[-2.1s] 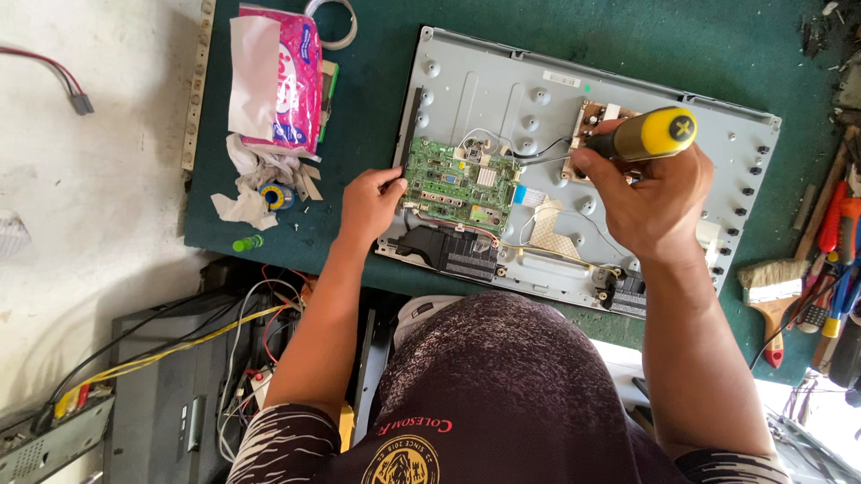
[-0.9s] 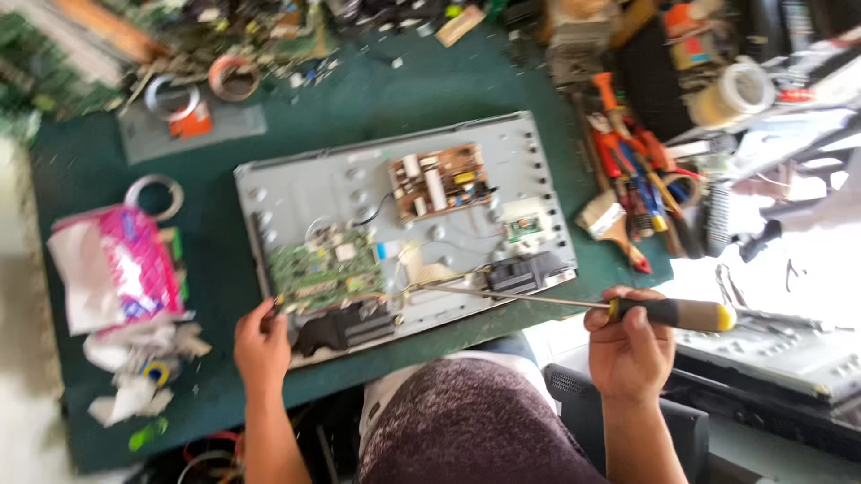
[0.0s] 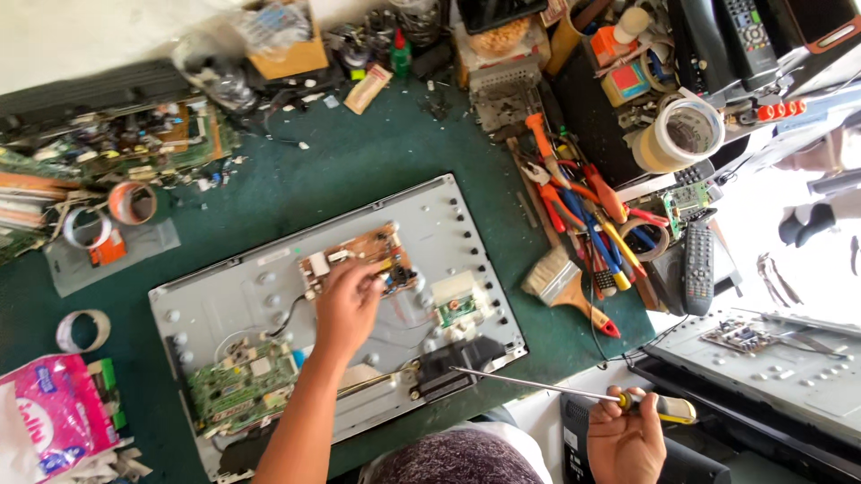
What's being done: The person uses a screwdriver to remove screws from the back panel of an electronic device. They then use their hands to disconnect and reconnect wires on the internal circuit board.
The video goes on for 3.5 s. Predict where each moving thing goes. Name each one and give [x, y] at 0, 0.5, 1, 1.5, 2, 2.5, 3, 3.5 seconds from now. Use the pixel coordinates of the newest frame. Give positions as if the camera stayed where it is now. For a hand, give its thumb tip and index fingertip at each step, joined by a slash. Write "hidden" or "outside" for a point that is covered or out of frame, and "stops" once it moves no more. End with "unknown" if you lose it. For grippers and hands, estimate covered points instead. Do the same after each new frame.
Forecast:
yellow and black screwdriver: [608, 398] [635, 377] [621, 357] [629, 372] [630, 374] [623, 364] stops
left hand: [378, 282]/[379, 268] [446, 138]/[446, 123] [454, 102]/[450, 86] [466, 92]/[457, 93] [460, 105]/[463, 103] [454, 107]/[457, 103] [454, 109]/[457, 108] [460, 117]/[460, 113]
right hand: [652, 398]/[633, 395] [679, 373]/[656, 364] [661, 351]/[637, 342] [670, 368]/[647, 358] [670, 369]/[648, 360] [661, 358]/[638, 351] stops

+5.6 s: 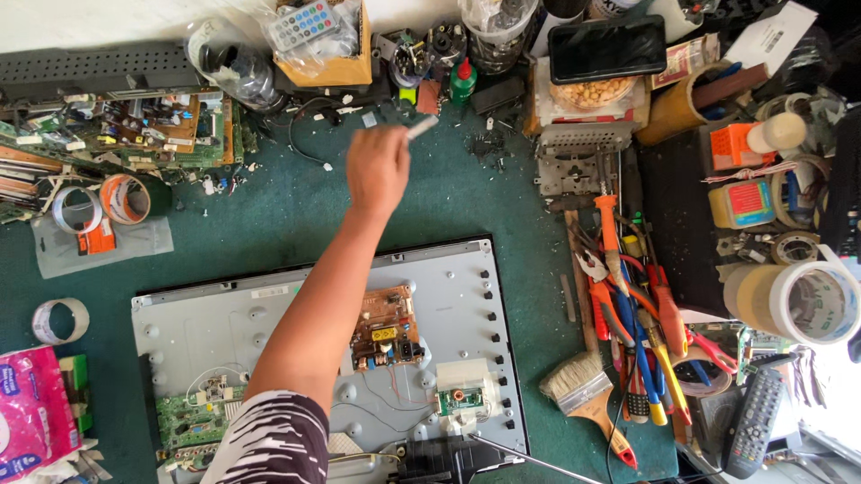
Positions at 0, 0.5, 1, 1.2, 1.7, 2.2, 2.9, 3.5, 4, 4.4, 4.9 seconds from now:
small beige paper packet: [418, 129] [450, 187] stops
left hand: [407, 138]/[408, 137] [448, 111]/[436, 107] [405, 224]/[396, 228] [353, 375]/[366, 382] outside outside outside/[176, 476] outside/[182, 468] outside/[180, 470] outside/[172, 478] outside/[172, 476]

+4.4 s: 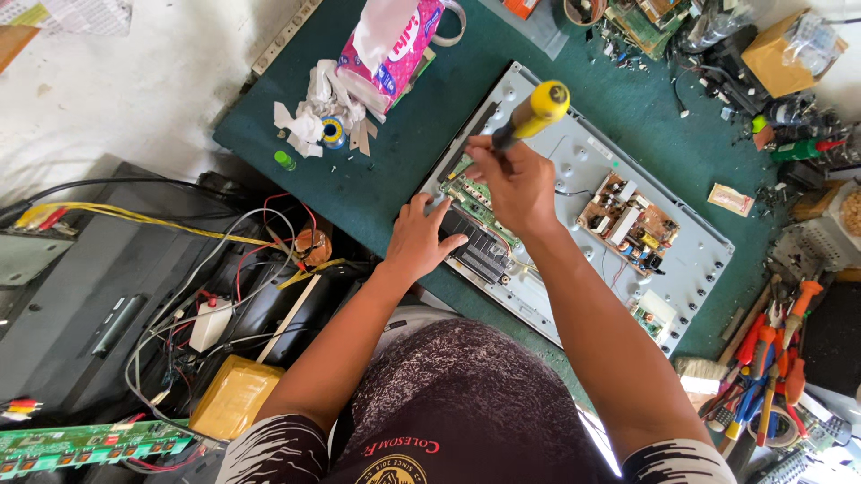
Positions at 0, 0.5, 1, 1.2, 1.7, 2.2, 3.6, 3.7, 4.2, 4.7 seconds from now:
yellow and black screwdriver: [503, 137] [503, 138] [500, 132] [496, 137] [645, 287] [690, 385] [678, 359] stops
thin wire harness with white connector: [475, 221] [475, 221] [475, 221] [475, 221] [475, 221] [470, 222] [480, 226] [478, 226] [492, 229] [483, 227]
left hand: [464, 235]/[446, 201] [463, 236]/[445, 200] [463, 236]/[444, 201] [462, 236]/[443, 200] [438, 205]/[438, 193] [437, 199]/[432, 191] [450, 207]/[439, 197] [451, 209]/[439, 197] [465, 210]/[460, 200] [456, 207]/[446, 195]
right hand: [477, 153]/[474, 146] [472, 148]/[479, 136] [493, 140]/[493, 123] [483, 145]/[496, 125] [741, 293]/[668, 285] [663, 404]/[686, 388] [675, 381]/[689, 380] [673, 382]/[688, 380] [671, 383]/[683, 380] [665, 388]/[676, 381]

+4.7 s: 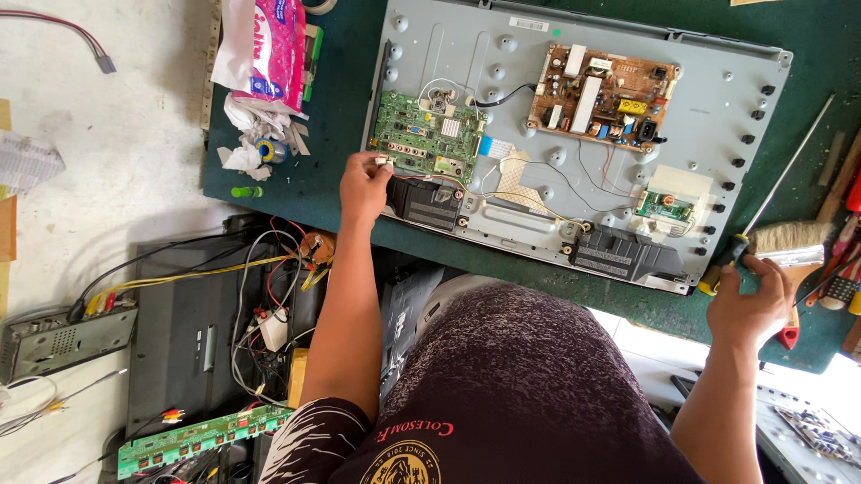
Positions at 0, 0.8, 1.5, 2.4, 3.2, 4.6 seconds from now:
thin wire harness with white connector: [417, 175] [418, 174] [414, 173] [436, 168] [476, 145] [453, 138]
left hand: [388, 165]/[378, 157] [388, 164]/[365, 150] [384, 162]/[363, 155] [434, 153]/[440, 142] [437, 88]/[442, 70] [429, 73]/[442, 59]
right hand: [733, 272]/[748, 259] [735, 275]/[752, 265] [737, 281]/[755, 270] [465, 163]/[461, 147] [482, 120]/[486, 111] [453, 127]/[452, 113]

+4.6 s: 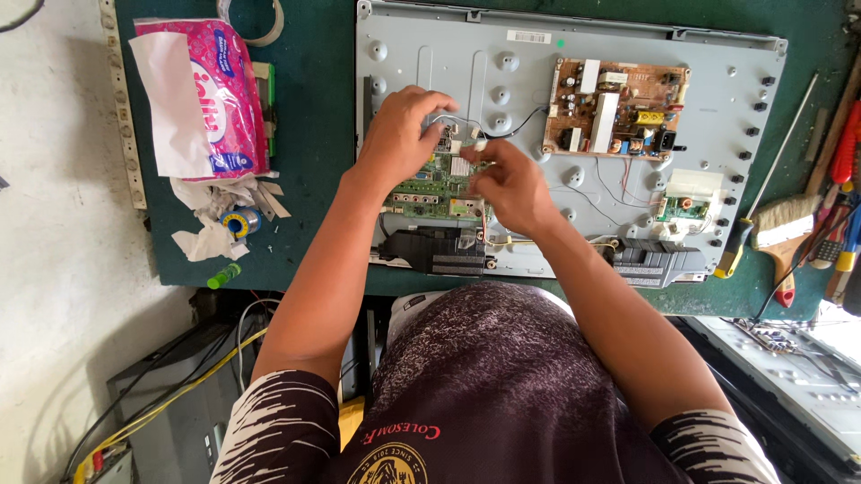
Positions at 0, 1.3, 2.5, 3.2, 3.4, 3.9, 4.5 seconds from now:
thin wire harness with white connector: [484, 195] [483, 173] [481, 177] [485, 179] [484, 180] [487, 170] [488, 173]
left hand: [440, 123]/[456, 107] [445, 140]/[445, 127] [441, 155]/[442, 119] [425, 121]/[433, 113] [434, 136]/[451, 123] [448, 137]/[450, 135] [454, 145]/[454, 139]
right hand: [480, 181]/[474, 164] [479, 133]/[460, 136] [452, 138]/[455, 133] [458, 141]/[458, 143] [460, 141]/[460, 137] [494, 150]/[476, 133] [481, 154]/[477, 143]

